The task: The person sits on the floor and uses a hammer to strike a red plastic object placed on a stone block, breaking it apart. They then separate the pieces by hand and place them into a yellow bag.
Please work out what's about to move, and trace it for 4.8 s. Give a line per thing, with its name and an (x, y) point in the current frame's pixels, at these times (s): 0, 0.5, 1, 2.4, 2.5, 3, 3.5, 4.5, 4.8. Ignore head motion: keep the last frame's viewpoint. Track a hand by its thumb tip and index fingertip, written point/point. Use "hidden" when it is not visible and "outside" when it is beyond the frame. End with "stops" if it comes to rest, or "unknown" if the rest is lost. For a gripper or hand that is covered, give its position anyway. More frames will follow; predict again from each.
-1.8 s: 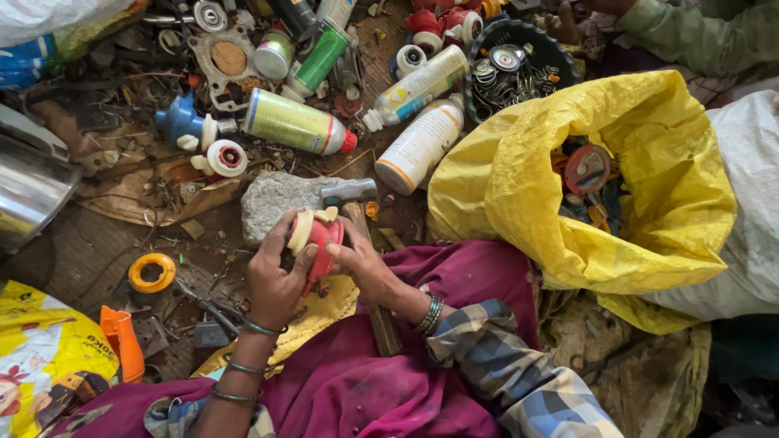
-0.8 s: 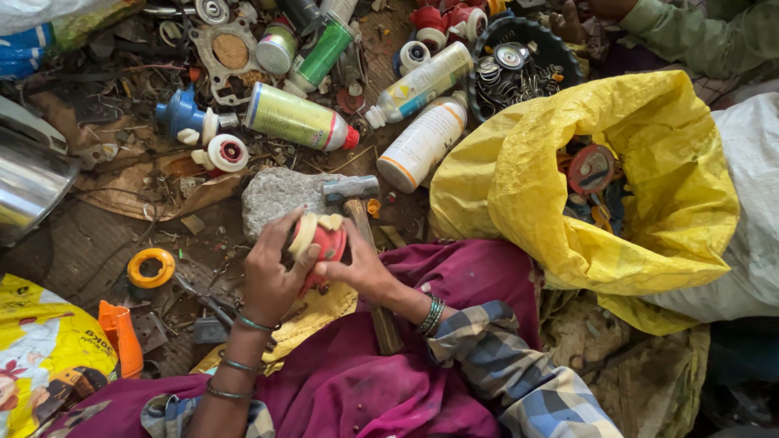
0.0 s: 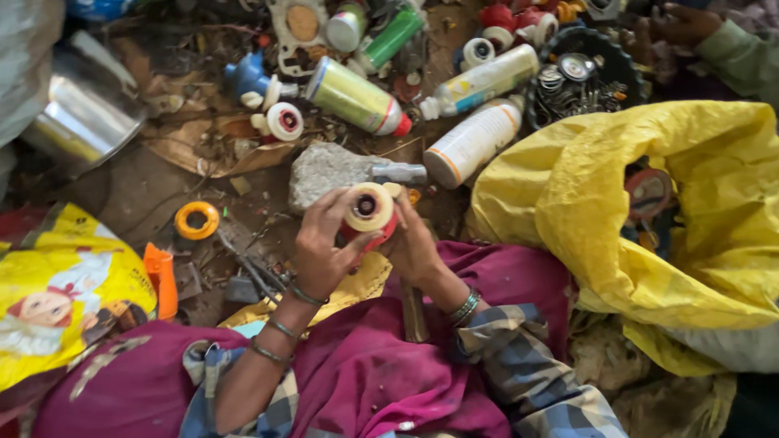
red and cream plastic fitting: (370, 214) (389, 207) (382, 230) (363, 211) (360, 208) (315, 195) (326, 202) stops
left hand: (378, 234)/(352, 192) (377, 232)/(352, 181) (393, 260)/(382, 205) (372, 224)/(348, 178) (363, 218)/(343, 178) (311, 193)/(294, 170) (329, 197)/(307, 171) (328, 198)/(302, 166) (333, 226)/(303, 166)
right hand: (405, 197)/(371, 194) (422, 192)/(396, 183) (413, 195)/(378, 203) (379, 214)/(370, 205) (379, 213)/(367, 204) (422, 196)/(411, 190) (419, 212)/(418, 199) (411, 214)/(415, 198) (410, 217)/(413, 200)

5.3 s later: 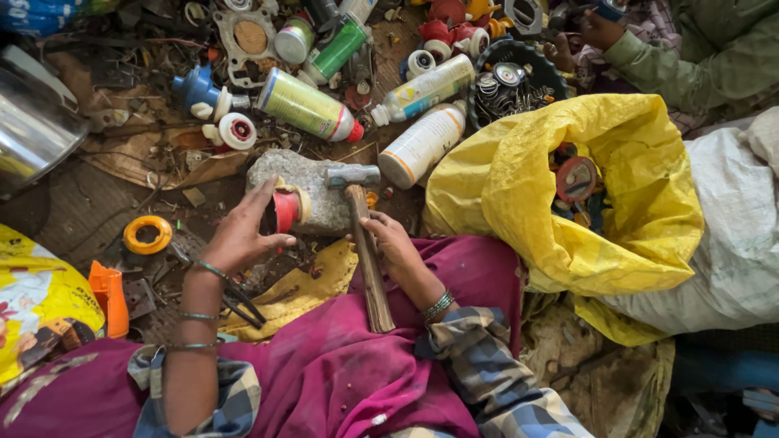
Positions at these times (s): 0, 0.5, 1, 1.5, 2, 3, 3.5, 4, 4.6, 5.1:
hammer with wooden handle: (364, 234) (371, 231) (370, 225) (359, 237) (323, 244) (406, 209) (355, 229) (364, 216) (516, 184) (414, 194)
left hand: (295, 240)/(274, 173) (307, 235)/(271, 176) (310, 233)/(261, 184) (311, 231)/(258, 185) (315, 229)/(254, 187) (312, 232)/(258, 188) (312, 231)/(258, 189) stops
right hand: (364, 218)/(358, 213) (363, 223)/(363, 222) (362, 258)/(382, 218) (360, 258)/(374, 212) (326, 256)/(332, 220) (408, 232)/(419, 198) (358, 236)/(360, 214) (365, 230)/(359, 206) (456, 194)/(447, 167) (420, 215)/(421, 197)

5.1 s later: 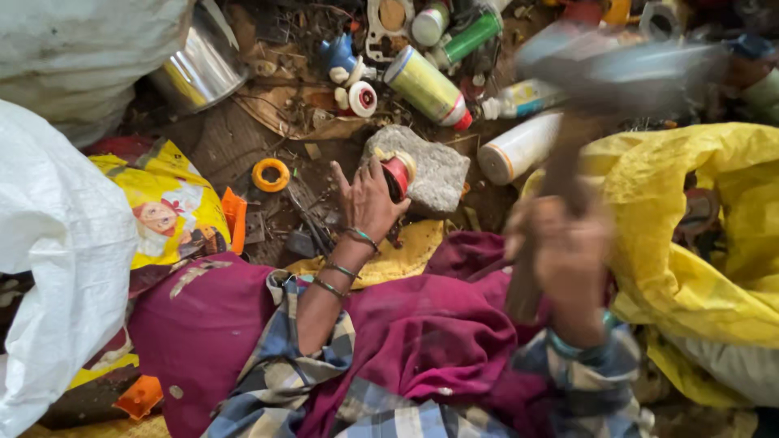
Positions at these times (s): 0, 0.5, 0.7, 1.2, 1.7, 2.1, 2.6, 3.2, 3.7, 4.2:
red and cream plastic fitting: (396, 174) (392, 179) (391, 174) (389, 189) (390, 169) (381, 166) (375, 161) stops
hammer with wooden handle: (565, 170) (474, 213) (590, 180) (462, 216) (478, 213) (476, 213) (475, 215) (488, 196) (456, 216) (422, 212)
left hand: (409, 200)/(371, 152) (402, 196)/(368, 141) (403, 202)/(363, 148) (402, 210)/(364, 161) (401, 165)/(372, 151) (373, 159)/(366, 160) (379, 170)/(363, 183) (382, 185)/(371, 183) (380, 183)/(370, 189) (378, 186)/(368, 190)
right hand: (546, 198)/(544, 184) (466, 208)/(464, 202) (596, 208)/(582, 182) (458, 193)/(466, 183) (477, 195)/(465, 207) (474, 192)/(460, 201) (475, 193)/(462, 205) (468, 223)/(482, 203) (441, 229)/(448, 205) (420, 225)/(432, 192)

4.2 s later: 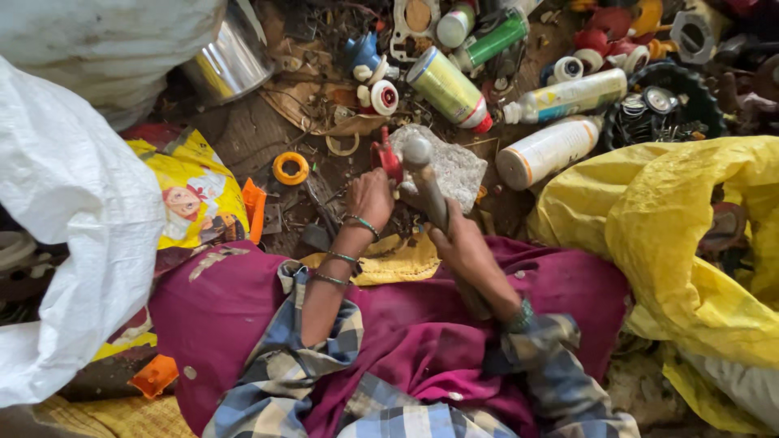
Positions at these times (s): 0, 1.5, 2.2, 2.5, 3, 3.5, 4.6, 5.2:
red and cream plastic fitting: (388, 162) (392, 164) (387, 159) (379, 161) (387, 163) (429, 169) (414, 185) (419, 183)
hammer with wooden handle: (437, 209) (477, 212) (473, 209) (481, 224) stops
grey stone block: (439, 168) (439, 168) (439, 168) (430, 170) (422, 171) stops
left hand: (394, 183)/(385, 186) (396, 184)/(384, 188) (390, 179)/(376, 187) (393, 180)/(372, 183) (385, 160)/(374, 169) (415, 169)/(415, 163) (421, 176)/(416, 164) (429, 179)/(418, 156)
right hand: (434, 223)/(448, 190) (470, 221)/(472, 208) (468, 210)/(466, 211) (472, 210)/(469, 214) (477, 215)/(491, 223) (452, 176)/(452, 157) (431, 195)/(430, 181) (429, 197)/(432, 180)

